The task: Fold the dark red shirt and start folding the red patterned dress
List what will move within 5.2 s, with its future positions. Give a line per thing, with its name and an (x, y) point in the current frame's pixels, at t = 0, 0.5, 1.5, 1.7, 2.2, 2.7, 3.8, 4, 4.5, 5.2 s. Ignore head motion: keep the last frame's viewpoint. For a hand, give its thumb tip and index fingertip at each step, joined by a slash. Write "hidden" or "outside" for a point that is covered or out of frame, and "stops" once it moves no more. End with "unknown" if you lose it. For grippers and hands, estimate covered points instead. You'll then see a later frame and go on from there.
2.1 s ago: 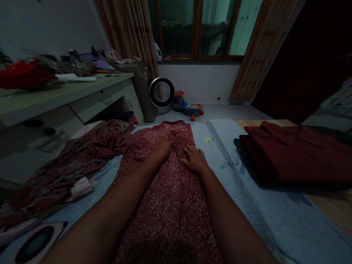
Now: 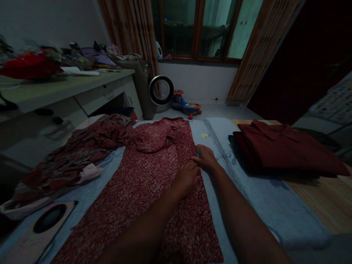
red patterned dress: (159, 172) (160, 170) (159, 171) (159, 171) (158, 172) (157, 171) (158, 173) (158, 174) (157, 176) (156, 180)
left hand: (199, 176)/(202, 171) (199, 177)/(201, 171) (196, 174)/(199, 171) (196, 174)/(199, 171) (193, 169)/(199, 163) (198, 176)/(201, 170) (201, 179)/(202, 169) (201, 178)/(202, 169) (202, 179)/(203, 172) (209, 224)/(211, 204)
right hand: (193, 158)/(195, 147) (195, 150)/(199, 145) (193, 157)/(196, 148) (193, 156)/(197, 148) (196, 165)/(199, 152) (198, 187)/(202, 161) (201, 208)/(203, 170) (203, 222)/(205, 178) (209, 251)/(208, 193) (210, 221)/(205, 192)

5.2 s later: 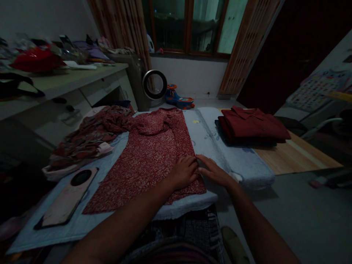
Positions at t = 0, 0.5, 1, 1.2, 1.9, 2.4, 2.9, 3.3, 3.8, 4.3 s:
left hand: (198, 176)/(200, 165) (197, 178)/(200, 169) (197, 178)/(201, 168) (197, 177)/(197, 164) (198, 177)/(196, 163) (188, 141)/(191, 141) (184, 136)/(183, 125) (185, 137)/(184, 126) (183, 135)/(186, 134) (184, 135)/(185, 131)
right hand: (198, 171)/(195, 157) (195, 155)/(189, 148) (190, 148)/(188, 140) (189, 151)/(185, 145) (183, 140)/(180, 135) (182, 137)/(179, 132) (182, 133)/(178, 131) (182, 129)/(180, 129) (182, 122)/(179, 122) (182, 119)/(181, 119)

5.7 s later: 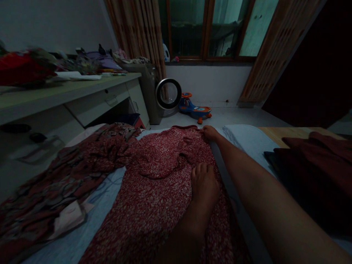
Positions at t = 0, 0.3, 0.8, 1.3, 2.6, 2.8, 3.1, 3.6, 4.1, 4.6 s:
right hand: (201, 132)/(201, 134) (204, 132)/(202, 132) (204, 133)/(203, 129) (200, 137)/(199, 135) (204, 138)/(203, 136) (205, 145)/(204, 144) (204, 146)/(203, 144) (205, 138)/(204, 138) (205, 148)/(203, 144) (204, 139)/(203, 137)

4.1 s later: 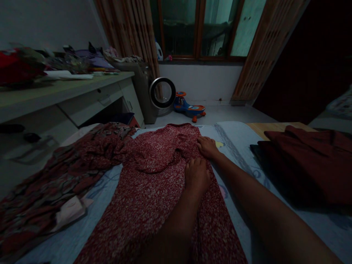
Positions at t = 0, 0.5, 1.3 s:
right hand: (198, 144)/(196, 140) (197, 136)/(196, 134) (201, 148)/(198, 145)

